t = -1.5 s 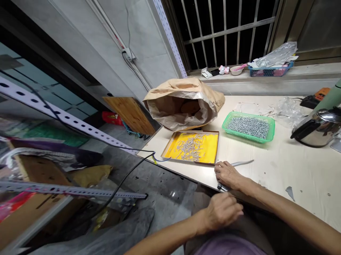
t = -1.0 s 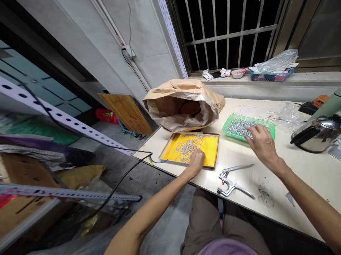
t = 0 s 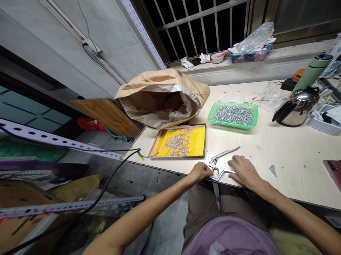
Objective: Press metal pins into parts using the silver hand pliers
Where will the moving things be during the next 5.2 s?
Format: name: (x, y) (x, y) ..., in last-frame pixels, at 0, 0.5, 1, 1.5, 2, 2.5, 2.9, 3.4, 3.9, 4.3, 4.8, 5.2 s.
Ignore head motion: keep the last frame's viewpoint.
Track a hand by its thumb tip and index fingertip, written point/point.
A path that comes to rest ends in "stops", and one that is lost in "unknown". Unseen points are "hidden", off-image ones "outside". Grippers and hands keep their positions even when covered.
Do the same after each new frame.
left hand: (213, 173)/(208, 176) (213, 173)/(209, 176) (212, 173)/(210, 176) (227, 172)/(227, 158) (225, 166)/(223, 163) (239, 182)/(241, 173) (225, 194)/(227, 189) (189, 142)/(191, 146) (210, 168)/(208, 171) (213, 170)/(208, 174) (214, 173)/(206, 174) (215, 169)/(213, 164)
right hand: (230, 172)/(228, 163) (229, 173)/(226, 153) (228, 173)/(226, 152) (231, 169)/(226, 154) (231, 163)/(232, 164) (232, 147)/(231, 148) (204, 165)/(204, 168) (218, 128)/(213, 127) (229, 170)/(227, 170) (229, 169)/(228, 172) (227, 173)/(225, 152) (227, 170)/(226, 158)

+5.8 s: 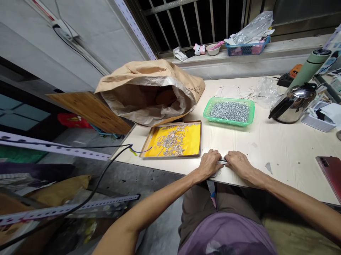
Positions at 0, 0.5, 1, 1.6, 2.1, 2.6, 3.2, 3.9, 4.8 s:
silver hand pliers: (223, 162) (212, 161) (213, 162) (208, 162) (213, 161) (215, 160) (215, 162) (219, 160) (215, 163)
left hand: (221, 165)/(219, 160) (225, 170)/(229, 165) unknown
right hand: (227, 164)/(226, 161) (225, 158)/(224, 154) (202, 164)/(204, 166) (215, 110)/(211, 106) (220, 167)/(217, 166) (222, 164)/(222, 167) (222, 168)/(220, 156) (225, 166)/(222, 152) (230, 154)/(228, 154)

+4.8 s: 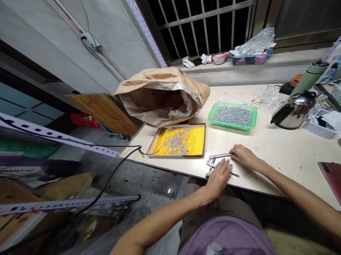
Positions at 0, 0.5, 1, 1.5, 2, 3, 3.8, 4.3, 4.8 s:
silver hand pliers: (217, 164) (218, 166) (220, 166) (218, 165) (218, 165) (218, 166) (228, 165) (218, 165) (216, 168)
left hand: (228, 173)/(233, 166) (231, 185)/(233, 176) (186, 137)/(188, 140) (202, 156)/(203, 157) (209, 171)/(207, 173) (210, 168)/(206, 172) (228, 168)/(224, 166) (232, 181)/(237, 174) (234, 186)/(237, 178)
right hand: (232, 156)/(230, 156) (208, 169)/(209, 171) (230, 111)/(229, 110) (227, 170)/(227, 173) (228, 171)/(228, 172) (227, 170)/(228, 161) (230, 167)/(231, 167) (233, 151)/(233, 153) (199, 164)/(198, 168)

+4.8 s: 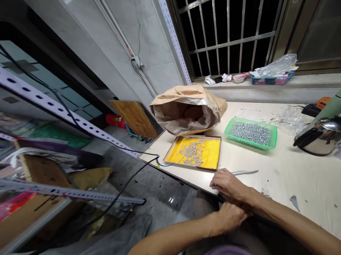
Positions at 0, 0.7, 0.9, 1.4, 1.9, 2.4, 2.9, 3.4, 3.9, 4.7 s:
silver hand pliers: (232, 187) (231, 185) (232, 183) (234, 185) (233, 184) (233, 185) (234, 185) (242, 188) (243, 187) (232, 185)
left hand: (250, 213)/(254, 203) (204, 142)/(204, 144) (206, 146)/(208, 147) (225, 185)/(221, 187) (225, 190)/(218, 190) (224, 191)/(218, 192) (224, 190)/(218, 192) (237, 194)/(244, 180) (241, 190)/(238, 186) (249, 212)/(252, 206)
right hand: (214, 179)/(212, 184) (241, 166)/(237, 164) (241, 187)/(236, 187) (242, 196)/(237, 192) (242, 194)/(238, 193) (241, 195)/(240, 187) (244, 194)/(243, 173) (243, 198)/(244, 177) (246, 189)/(245, 188) (220, 185)/(222, 188)

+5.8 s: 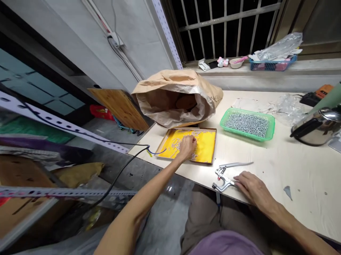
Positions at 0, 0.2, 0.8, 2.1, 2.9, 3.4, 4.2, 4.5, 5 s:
left hand: (195, 143)/(196, 144) (208, 161)/(209, 163) (217, 184)/(215, 185) (220, 183)/(213, 185) (239, 184)/(233, 177) (240, 196)/(243, 187) (225, 178)/(230, 175) (198, 142)/(199, 144) (197, 139)/(197, 141)
right hand: (237, 182)/(233, 182) (237, 188)/(234, 185) (237, 188)/(235, 185) (237, 186)/(236, 169) (239, 183)/(238, 182) (244, 170)/(242, 169) (210, 164)/(207, 167) (243, 119)/(242, 117) (240, 185)/(235, 185)

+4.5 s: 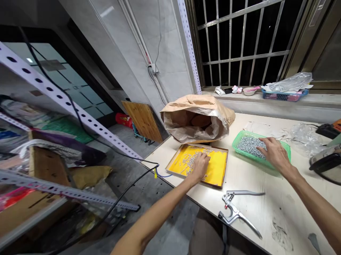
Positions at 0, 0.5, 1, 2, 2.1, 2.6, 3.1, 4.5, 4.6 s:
silver hand pliers: (236, 209) (237, 209) (232, 205) (233, 205) (233, 206) (235, 207) (246, 211) (235, 205) (235, 202)
left hand: (209, 161)/(209, 163) (208, 157)/(208, 159) (221, 204)/(220, 208) (223, 211)/(221, 214) (224, 211)/(221, 215) (231, 212)/(230, 204) (243, 219)/(247, 207) (247, 232)/(251, 231) (240, 215)/(244, 213)
right hand: (257, 144)/(255, 142) (253, 220)/(247, 219) (251, 227)/(244, 221) (247, 227)/(249, 194) (247, 226)/(249, 194) (248, 222)/(249, 206) (254, 223)/(254, 212) (216, 191)/(217, 195) (223, 177)/(222, 180)

